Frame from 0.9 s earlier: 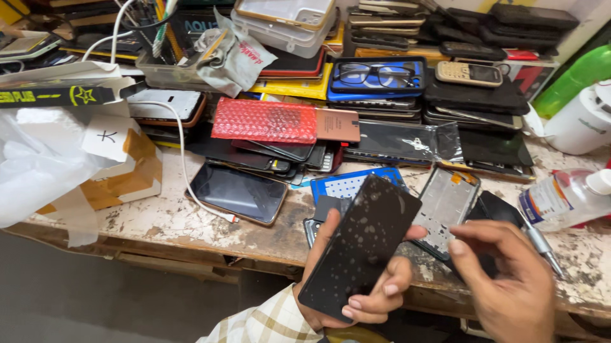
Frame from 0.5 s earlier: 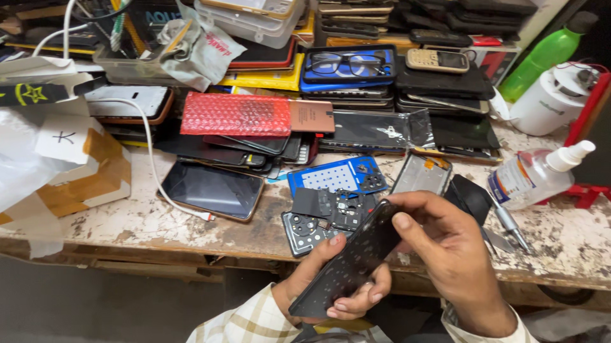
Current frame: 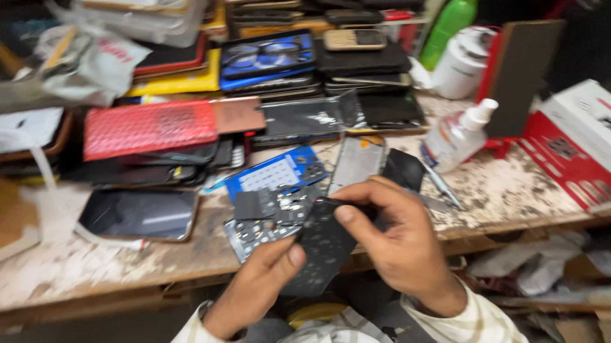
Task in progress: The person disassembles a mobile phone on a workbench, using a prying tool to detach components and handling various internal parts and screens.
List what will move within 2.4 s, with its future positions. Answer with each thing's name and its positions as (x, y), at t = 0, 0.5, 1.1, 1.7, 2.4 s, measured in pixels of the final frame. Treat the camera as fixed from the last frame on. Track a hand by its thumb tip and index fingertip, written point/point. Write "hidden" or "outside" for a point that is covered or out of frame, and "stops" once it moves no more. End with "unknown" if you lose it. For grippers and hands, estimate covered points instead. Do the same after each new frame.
black smartphone with exposed back internals: (323, 248) (364, 255) (354, 253) (346, 251) (301, 259)
left hand: (302, 251)/(326, 242) (360, 268)/(365, 241) (353, 263)/(359, 243) (346, 259)/(353, 236) (261, 238)/(343, 228)
right hand: (338, 210)/(334, 200) (420, 215)/(410, 190) (401, 212)/(394, 194) (392, 213)/(391, 194) (382, 235)/(380, 216)

